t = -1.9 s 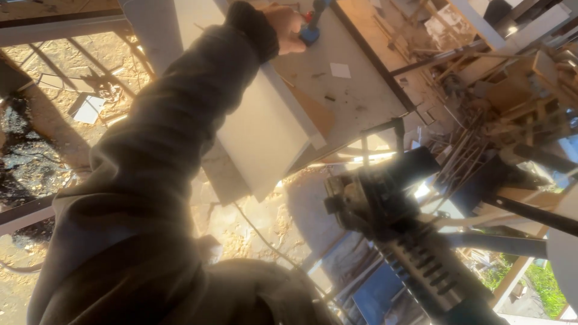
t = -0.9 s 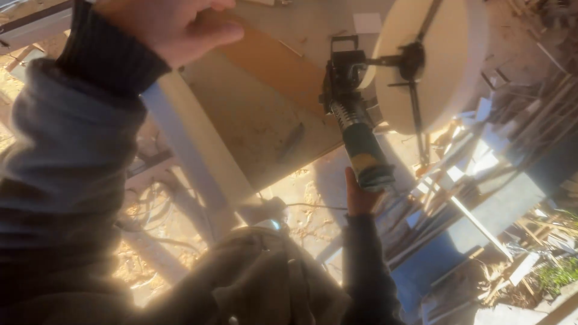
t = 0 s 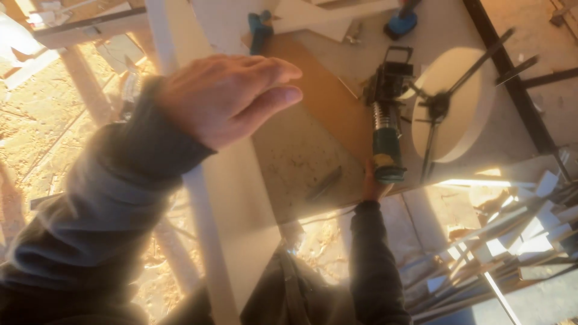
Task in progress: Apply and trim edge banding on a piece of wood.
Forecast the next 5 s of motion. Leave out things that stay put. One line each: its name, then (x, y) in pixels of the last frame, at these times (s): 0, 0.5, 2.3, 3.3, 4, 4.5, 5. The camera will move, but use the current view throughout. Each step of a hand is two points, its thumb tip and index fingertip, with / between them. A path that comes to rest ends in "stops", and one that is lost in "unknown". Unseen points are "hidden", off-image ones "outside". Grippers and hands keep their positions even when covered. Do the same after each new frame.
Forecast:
portable edge bander with white tape reel: (388, 116) (393, 125) (365, 124) stops
large white edge-banded board: (221, 176) (243, 164) (185, 151) (172, 136) (198, 92) (183, 89) (166, 73)
teal edge banding end cutter: (260, 32) (260, 32) (260, 32) (260, 32) (260, 32) (250, 46) (198, 22)
left hand: (295, 103)/(295, 78) (319, 102)/(313, 91) (228, 121)/(255, 80) outside (173, 58)/(177, 57) (260, 63)/(247, 60) (211, 42)/(213, 34)
right hand: (370, 158)/(391, 155) (364, 176)/(376, 170) unknown

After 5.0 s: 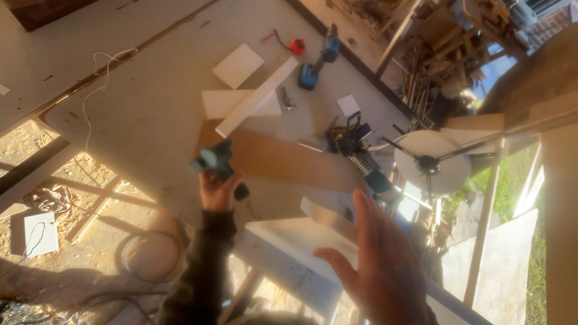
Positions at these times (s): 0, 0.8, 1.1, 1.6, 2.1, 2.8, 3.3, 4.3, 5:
large white edge-banded board: (334, 257) (337, 284) (341, 304) (345, 314) (347, 312) (350, 314) (345, 291) (343, 279) (339, 277)
teal edge banding end cutter: (217, 162) (288, 277) (296, 280) (310, 272) (321, 268) (329, 267) (345, 239) (338, 230) (353, 239)
left hand: (239, 175)/(221, 161) (316, 288)/(286, 245) (312, 289)/(297, 246) (316, 277)/(307, 237) (325, 271)/(320, 243) (331, 271)/(322, 246) (328, 292)/(304, 213) (308, 275)/(326, 177) (384, 206)/(383, 191)
right hand: (321, 254)/(363, 196) outside/(333, 284) (324, 313)/(337, 279) (343, 298)/(359, 270) (352, 294)/(372, 262) (355, 289)/(373, 255) (357, 268)/(380, 233) (355, 267)/(372, 233) (360, 270)/(372, 230)

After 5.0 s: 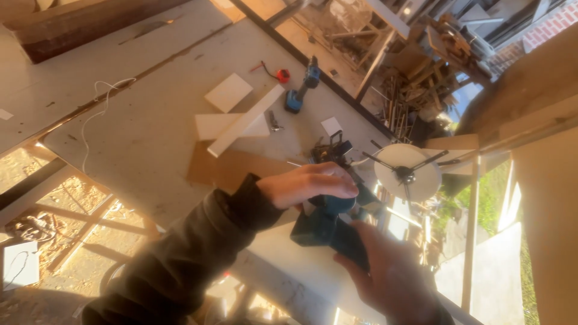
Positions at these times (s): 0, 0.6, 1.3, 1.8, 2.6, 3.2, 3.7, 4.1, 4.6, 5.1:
large white edge-banded board: (321, 266) (335, 272) (381, 279) (439, 298) (524, 320) outside outside (540, 312) (529, 312) (501, 303)
teal edge banding end cutter: (329, 226) (343, 225) (541, 291) (535, 287) outside outside outside outside outside (570, 320)
left hand: (351, 191)/(355, 186) (270, 191)/(271, 171) (336, 236)/(331, 209) (366, 256)/(379, 252) outside outside outside (565, 323)/(562, 301) outside/(570, 301) outside/(560, 296)
right hand: (339, 259)/(349, 222) (355, 257)/(364, 215) (490, 289)/(486, 275) (500, 298)/(485, 288) outside outside outside outside outside/(573, 302) outside/(565, 305)

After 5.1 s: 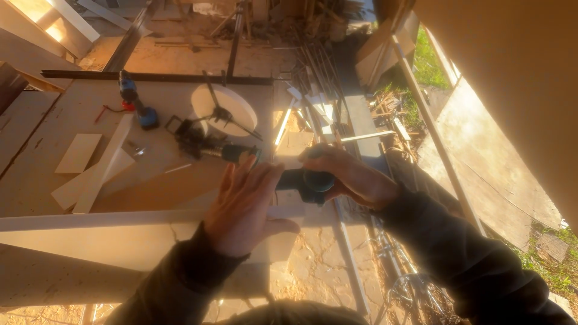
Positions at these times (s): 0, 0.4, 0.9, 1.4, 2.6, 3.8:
large white edge-banded board: (135, 239) (129, 234) (135, 240) (165, 235) (202, 197) (172, 146)
teal edge banding end cutter: (307, 179) (303, 198) (306, 203) (331, 171) (303, 157) hidden
left hand: (294, 232)/(280, 165) (296, 222)/(281, 193) (292, 219)/(276, 198) (306, 237)/(272, 157) (300, 232)/(294, 212) (266, 161)/(242, 145)
right hand: (318, 159)/(302, 166) (309, 179)/(293, 185) (301, 217)/(303, 193) (355, 162)/(336, 172) (311, 159)/(305, 166) (292, 196)/(290, 194)

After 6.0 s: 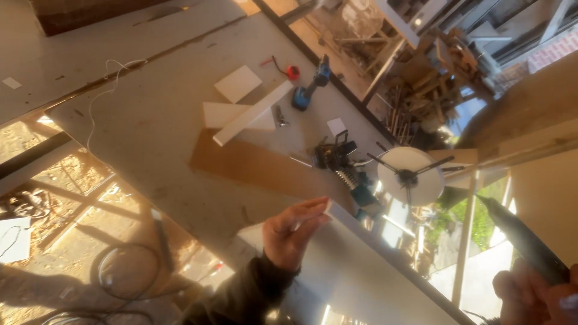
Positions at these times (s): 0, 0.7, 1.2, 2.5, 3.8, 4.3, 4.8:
large white edge-banded board: (361, 271) (333, 251) (317, 245) (320, 243) (323, 243) (339, 250) (332, 242)
gray utility knife: hidden (397, 156) (336, 154) (319, 162) (345, 140) (412, 235) (408, 217)
left hand: (320, 222)/(321, 213) (319, 233)/(320, 212) (317, 231)/(315, 207) (314, 230)/(317, 204) (311, 228)/(307, 196) (306, 233)/(306, 214) (296, 191)/(307, 178)

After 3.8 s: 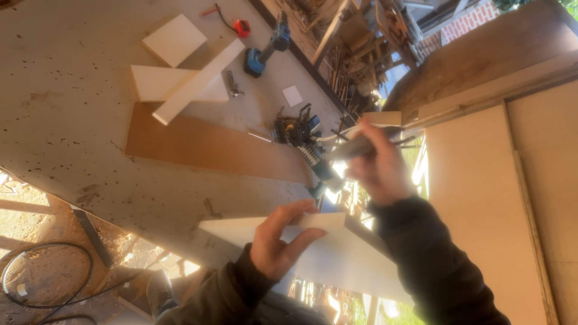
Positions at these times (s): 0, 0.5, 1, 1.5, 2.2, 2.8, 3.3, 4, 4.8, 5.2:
large white edge-banded board: (332, 253) (341, 251) (348, 255) (336, 250) (359, 260) (398, 256) (402, 260) (385, 257) (379, 257) (376, 257)
gray utility knife: (361, 144) (430, 246) (431, 232) (433, 214) (474, 231) (456, 195) (447, 232) (427, 232) (416, 221) (384, 206)
left hand: (316, 236)/(309, 202) (304, 236)/(298, 212) (304, 203)/(313, 185) (297, 185)/(301, 182) (306, 198)/(306, 178) (345, 230)/(339, 186) (347, 231)/(336, 186) (337, 228)/(322, 186) stops
right hand: (369, 126)/(361, 137) (421, 261)/(429, 233) unknown

